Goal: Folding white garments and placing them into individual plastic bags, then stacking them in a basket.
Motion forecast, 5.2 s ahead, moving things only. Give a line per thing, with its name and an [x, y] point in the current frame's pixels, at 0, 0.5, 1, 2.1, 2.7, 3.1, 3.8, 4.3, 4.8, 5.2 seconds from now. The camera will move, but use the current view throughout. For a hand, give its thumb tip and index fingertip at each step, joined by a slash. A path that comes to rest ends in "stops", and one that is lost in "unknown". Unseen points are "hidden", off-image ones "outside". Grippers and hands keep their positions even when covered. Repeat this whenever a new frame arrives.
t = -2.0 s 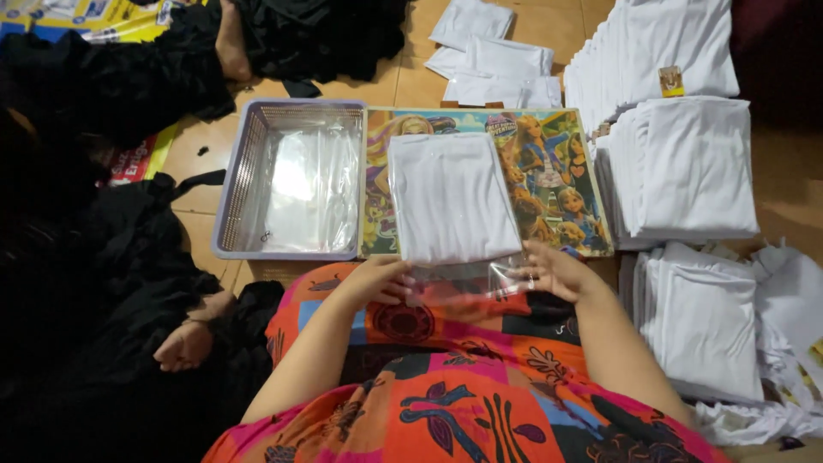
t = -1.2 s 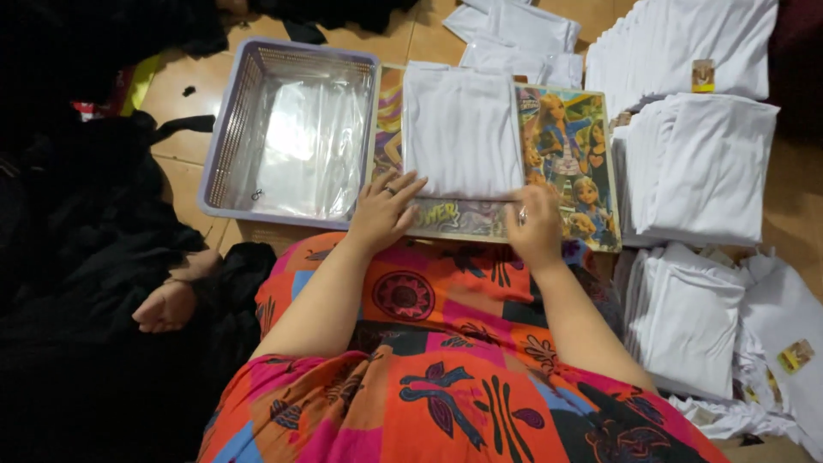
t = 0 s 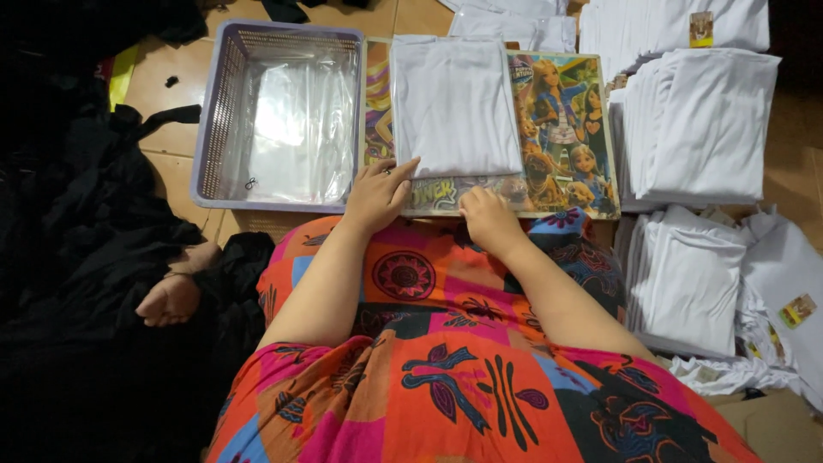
left hand: [408, 184]/[418, 161] [404, 201]/[418, 157] [424, 193]/[422, 179] [422, 188]/[418, 191] [425, 189]/[422, 175] [419, 174]/[422, 168] [431, 176]/[426, 161] [423, 177]/[426, 163] [413, 193]/[411, 195] [419, 186]/[420, 173]
right hand: [458, 211]/[465, 208] [552, 271]/[556, 279] [655, 294]/[675, 264] [518, 185]/[518, 175] [513, 185]/[512, 178] stops

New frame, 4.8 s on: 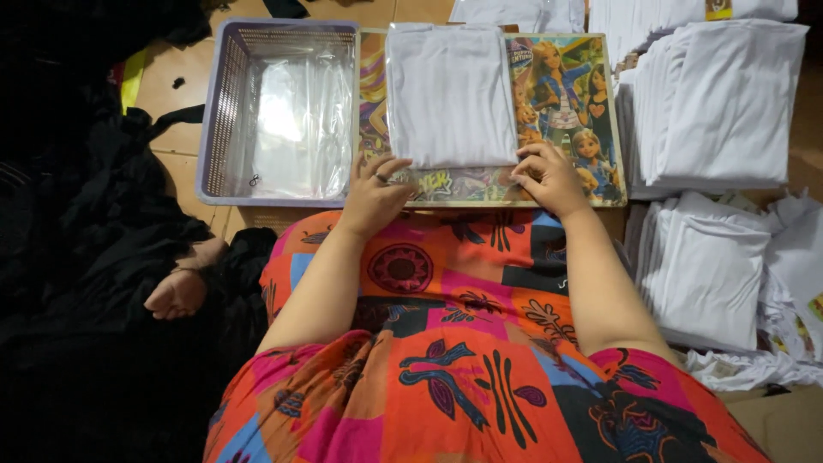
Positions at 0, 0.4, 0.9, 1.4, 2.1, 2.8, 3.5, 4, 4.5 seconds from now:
folded white garment in a clear bag: [451, 96] [450, 97] [448, 99] [447, 101] [445, 103] [447, 111] [449, 116] [454, 109] [442, 114]
left hand: [413, 188]/[411, 189] [419, 180]/[419, 167] [418, 186]/[414, 194] [392, 212]/[403, 196] [393, 190]/[396, 188] [392, 185]/[390, 188] [390, 167]/[384, 172] [384, 162]/[386, 128] [437, 202]/[407, 150]
right hand: [511, 178]/[515, 174] [511, 177]/[514, 173] [512, 179]/[516, 175] [517, 181]/[527, 159] [520, 173]/[520, 170] [524, 169]/[521, 174] [521, 160]/[518, 170] [517, 160]/[524, 146] [456, 176]/[482, 137]

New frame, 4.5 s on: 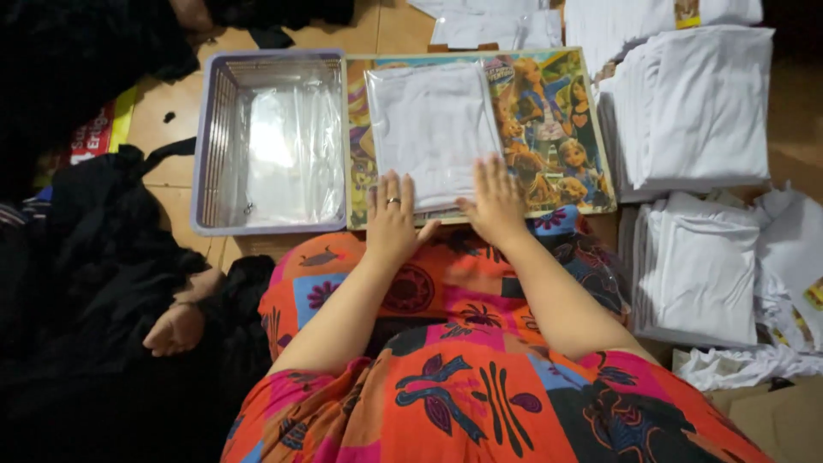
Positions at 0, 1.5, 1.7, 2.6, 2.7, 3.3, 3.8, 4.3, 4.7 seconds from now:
folded white garment in a clear bag: [435, 135] [482, 173] [495, 164] [447, 16] stops
folded white garment with tag: [707, 268] [707, 268] [707, 268] [707, 268] [707, 268] [707, 268] [713, 255] outside outside
folded white garment with tag: hidden hidden hidden hidden hidden hidden hidden [807, 284] outside
left hand: [438, 226]/[406, 177] [351, 164]/[350, 145] [349, 166]/[347, 148] [384, 180]/[380, 156] [396, 181]/[397, 160] [427, 183]/[435, 168] [426, 181]/[432, 167] [423, 188]/[431, 172] [425, 188]/[432, 172]
right hand: [456, 199]/[478, 160] [524, 218]/[487, 195] [556, 186]/[526, 151] [551, 202]/[541, 196] [603, 214]/[598, 206] [715, 317]/[711, 330] [726, 289]/[703, 290] outside outside

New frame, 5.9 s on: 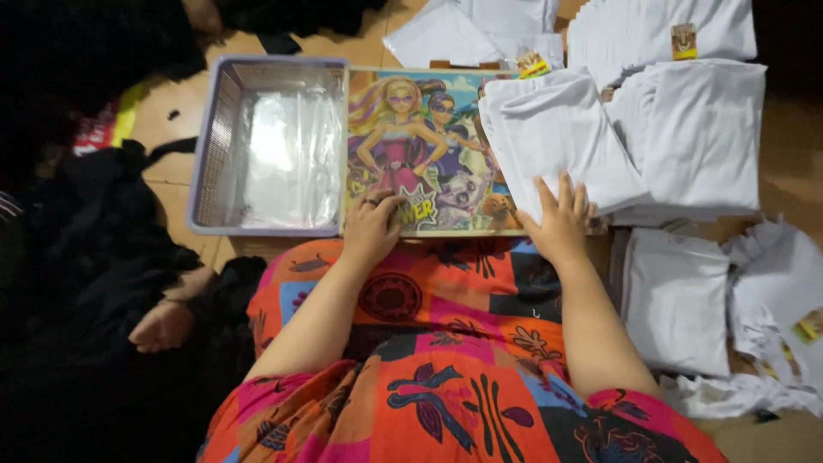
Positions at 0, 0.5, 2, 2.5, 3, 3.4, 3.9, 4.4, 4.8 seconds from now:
clear plastic bag: hidden hidden [285, 162] [288, 162] [281, 138] [477, 220] [480, 250] [531, 255] [503, 252]
left hand: [399, 216]/[404, 199] [494, 139]/[495, 127] [302, 208]/[269, 191] [286, 202]/[283, 206] [330, 194]/[330, 192] [445, 304]/[446, 299] [468, 279]/[505, 257] [476, 297]/[489, 261] [478, 277]/[467, 275]
right hand: [518, 215]/[537, 181] [513, 217]/[529, 178] [514, 216]/[528, 177] [513, 211]/[531, 175] [517, 211]/[533, 180] [487, 247]/[476, 214] [482, 285]/[506, 226] [541, 248]/[505, 241] [481, 279]/[505, 224]

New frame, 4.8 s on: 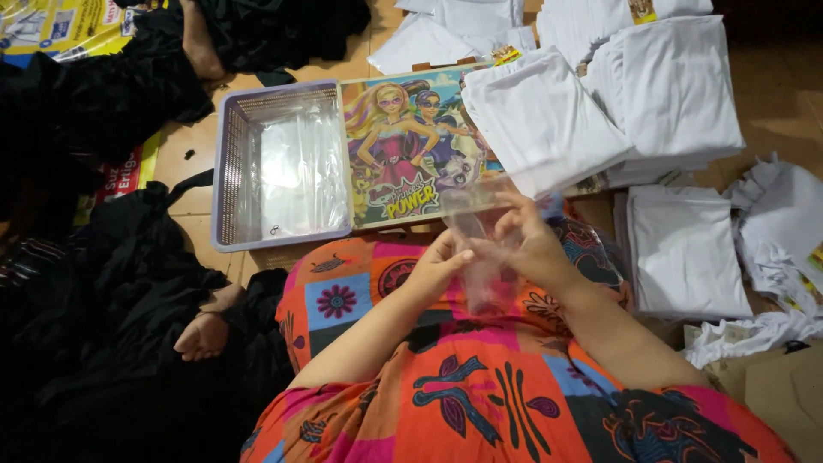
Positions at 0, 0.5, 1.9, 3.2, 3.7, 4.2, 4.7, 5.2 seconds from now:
folded white garment with tag: [547, 120] [547, 120] [547, 120] [547, 120] [549, 108] [526, 90] [434, 166] [448, 167]
clear plastic bag: [495, 225] [484, 223] [434, 185] [411, 165] [413, 171] stops
left hand: [473, 251]/[463, 251] [431, 231]/[416, 217] [373, 187]/[364, 191] [414, 147]/[387, 117] [409, 139]/[385, 111] [375, 120]/[357, 102] [397, 171]/[373, 155] [398, 182]/[383, 157]
right hand: [477, 253]/[494, 198] [524, 215]/[539, 183] [507, 177]/[512, 196] [619, 153]/[635, 153] [590, 122]/[591, 133] [538, 146]/[544, 157] [490, 167]/[494, 178] [462, 137]/[479, 109]

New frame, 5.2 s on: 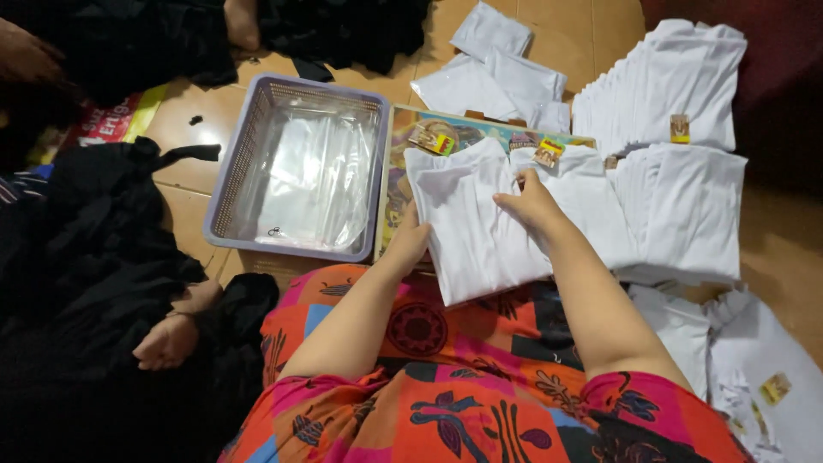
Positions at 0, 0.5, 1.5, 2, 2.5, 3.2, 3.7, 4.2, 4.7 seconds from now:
folded white garment with tag: [476, 221] [484, 225] [523, 229] [512, 272] [539, 281] [550, 285] [545, 288] [509, 305] [494, 316]
clear plastic bag: [449, 217] [449, 217] [449, 217] [433, 212] [442, 219] [437, 207] [432, 205] [428, 201] [442, 203]
left hand: [432, 223]/[422, 193] [434, 227]/[426, 194] [446, 210]/[442, 170] [456, 238]/[470, 233] [460, 259]/[469, 228] [466, 255]/[470, 217] [459, 249]/[451, 241] [456, 245]/[458, 236] [451, 218]/[450, 210]
right hand: [497, 198]/[518, 178] [502, 193]/[503, 160] [528, 214]/[530, 219] [528, 259]/[522, 263] [554, 246]/[543, 250] [552, 274]/[535, 276] [537, 273]/[522, 274] [524, 273]/[513, 273] [502, 280]/[496, 281]

